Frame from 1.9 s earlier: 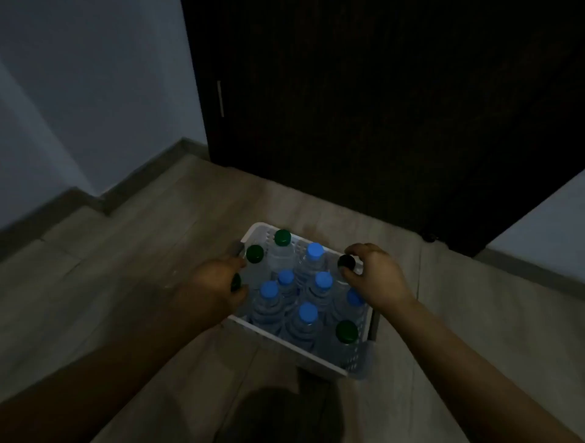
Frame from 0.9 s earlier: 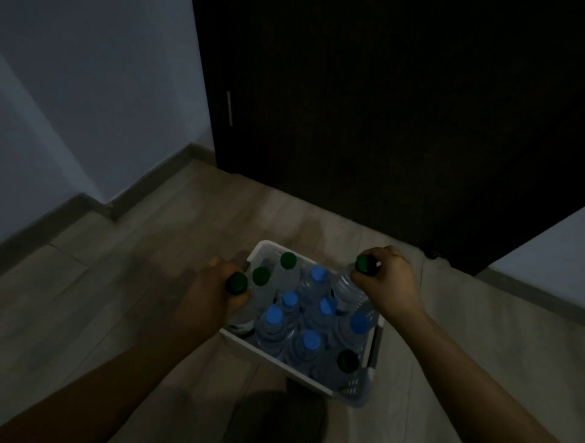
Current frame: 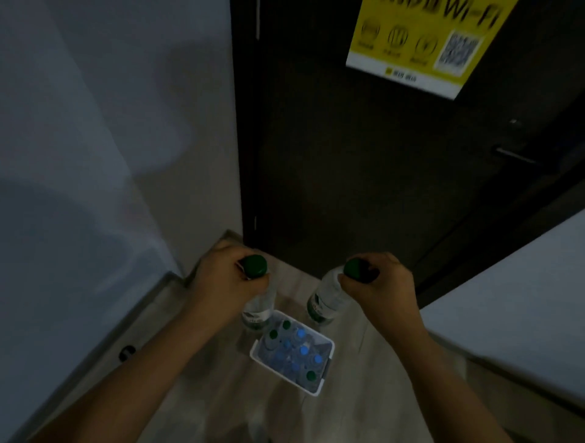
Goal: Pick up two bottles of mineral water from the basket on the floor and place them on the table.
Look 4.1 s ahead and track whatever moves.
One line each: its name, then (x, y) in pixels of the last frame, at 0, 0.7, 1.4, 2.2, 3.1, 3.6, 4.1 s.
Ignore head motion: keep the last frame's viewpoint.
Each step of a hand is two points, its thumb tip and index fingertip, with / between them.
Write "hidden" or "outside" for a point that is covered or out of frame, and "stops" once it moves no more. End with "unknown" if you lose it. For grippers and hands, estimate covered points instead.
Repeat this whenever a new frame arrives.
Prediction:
green-capped water bottle: (334, 294) (520, 86) hidden hidden hidden hidden hidden

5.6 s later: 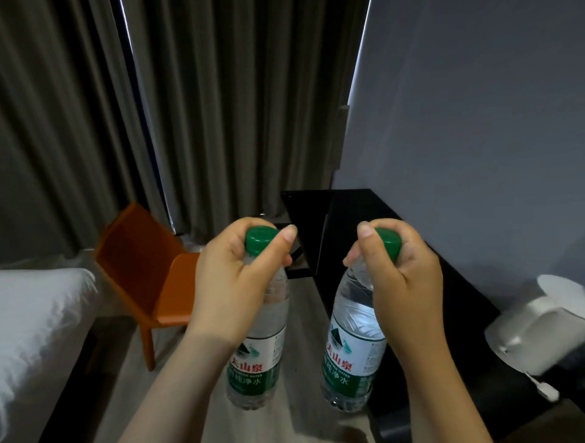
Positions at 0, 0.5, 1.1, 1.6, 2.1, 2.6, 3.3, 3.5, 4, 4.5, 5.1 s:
green-capped water bottle: (258, 320) (281, 207) (281, 158) (309, 155) (322, 168) (322, 176) (329, 178) stops
green-capped water bottle: (358, 322) (337, 213) (317, 168) (336, 162) (346, 169) (337, 168) (334, 173) (335, 177) (336, 180) (334, 180) (335, 191)
left hand: (291, 226)/(286, 251) (298, 155)/(295, 169) (296, 128)/(294, 137) (323, 134)/(320, 139) (334, 153)/(331, 153) (331, 166)/(328, 166) (336, 169)/(335, 170) (335, 169)/(334, 171) (334, 170)/(333, 171) (334, 169)/(333, 170) (336, 170)/(339, 169)
right hand: (365, 225)/(355, 241) (335, 154)/(333, 164) (320, 130)/(320, 137) (340, 136)/(341, 139) (348, 151)/(351, 151) (341, 156)/(343, 158) (336, 163)/(340, 166) (337, 168)/(340, 169) (338, 172)/(341, 171) (334, 174)/(338, 169) (337, 193)/(346, 193)

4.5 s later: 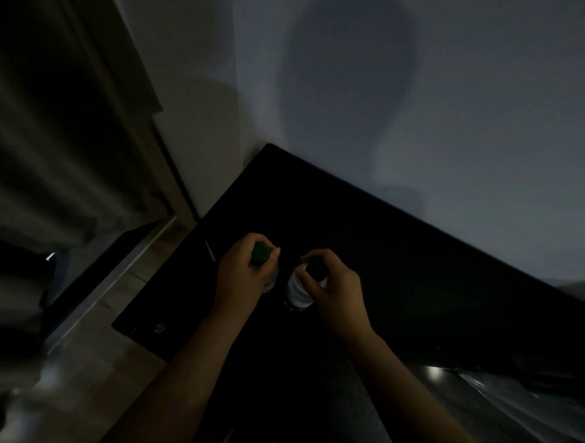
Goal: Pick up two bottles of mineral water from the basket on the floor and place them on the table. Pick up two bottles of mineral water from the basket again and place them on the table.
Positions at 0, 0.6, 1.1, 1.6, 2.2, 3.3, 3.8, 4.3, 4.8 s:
left hand: (277, 247)/(273, 251) (290, 251)/(287, 235) (375, 305)/(383, 277) (517, 440)/(523, 404) outside unknown
right hand: (299, 274)/(303, 256) (340, 315)/(344, 287) (385, 352)/(386, 332) outside outside unknown

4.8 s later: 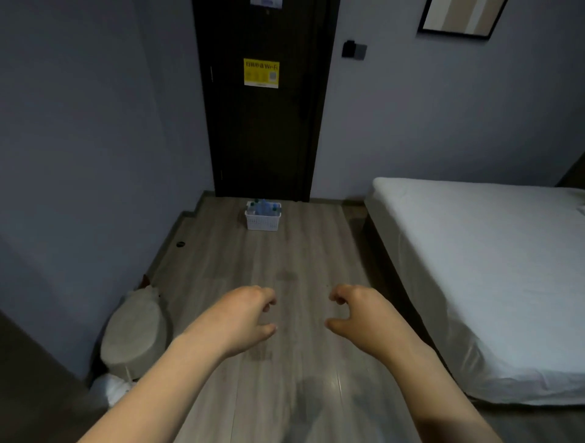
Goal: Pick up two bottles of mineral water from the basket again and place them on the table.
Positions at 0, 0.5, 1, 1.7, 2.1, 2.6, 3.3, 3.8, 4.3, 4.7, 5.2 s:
left hand: (281, 319)/(278, 298) (291, 218)/(287, 209) (271, 169)/(269, 165) (274, 139)/(272, 136) (269, 133)/(268, 131) (252, 123)/(251, 122) (249, 125)/(247, 126) (251, 152)/(250, 153) (250, 186)/(249, 188) (252, 202)/(251, 201) (254, 205)/(252, 204)
right hand: (325, 319)/(328, 290) (321, 216)/(320, 204) (290, 170)/(292, 164) (288, 140)/(288, 135) (284, 134)/(284, 132) (266, 127)/(267, 125) (264, 128)/(264, 127) (264, 152)/(263, 152) (261, 183)/(261, 183) (259, 199)/(258, 197) (256, 202)/(256, 200)

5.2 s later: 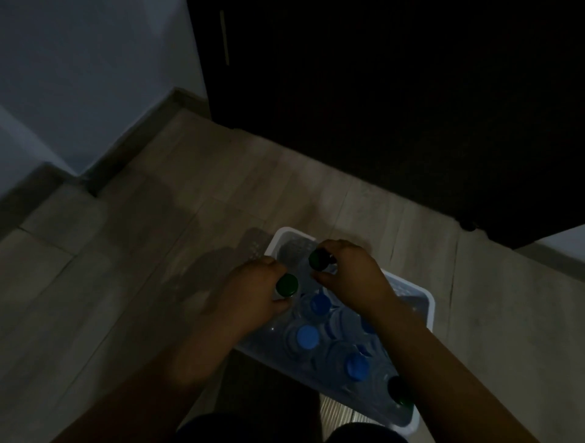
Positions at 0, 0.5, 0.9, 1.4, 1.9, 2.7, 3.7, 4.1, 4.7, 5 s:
green-capped water bottle: (282, 301) (280, 298) (277, 263) hidden hidden hidden hidden hidden hidden hidden
green-capped water bottle: (314, 275) (326, 272) (378, 238) hidden hidden hidden hidden hidden hidden hidden
left hand: (295, 296)/(286, 276) (296, 288)/(294, 277) (311, 242)/(298, 226) unknown
right hand: (312, 271)/(315, 250) (323, 262)/(328, 250) (395, 222)/(406, 186) unknown

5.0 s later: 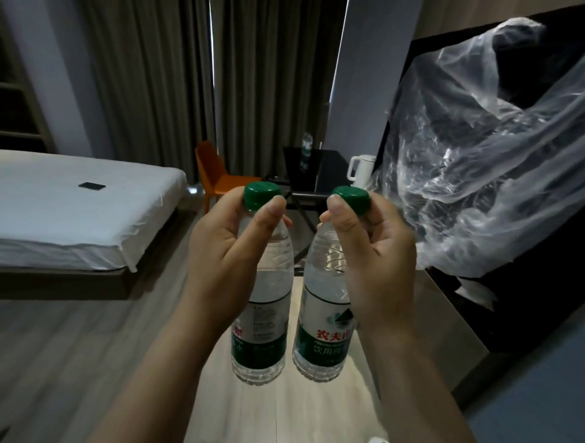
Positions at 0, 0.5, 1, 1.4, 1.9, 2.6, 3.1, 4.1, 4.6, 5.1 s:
green-capped water bottle: (261, 286) (207, 189) (223, 146) (227, 133) (215, 114) (228, 105) (235, 104) (272, 105) (287, 112) (293, 124)
green-capped water bottle: (328, 286) (249, 189) (253, 145) (250, 133) (234, 115) (241, 106) (247, 107) (280, 106) (294, 112) (300, 118)
left hand: (277, 197)/(284, 210) (214, 137)/(222, 147) (226, 113)/(230, 118) (229, 106)/(232, 113) (219, 94)/(223, 99) (231, 90)/(233, 94) (239, 91)/(241, 95) (276, 97)/(277, 100) (291, 106)/(291, 107) (298, 123)/(298, 120)
right hand: (336, 199)/(331, 202) (255, 139)/(253, 141) (254, 111)/(253, 116) (252, 106)/(251, 109) (237, 94)/(237, 98) (243, 90)/(243, 93) (250, 94)/(250, 96) (284, 98)/(284, 98) (297, 105)/(298, 106) (303, 113)/(304, 114)

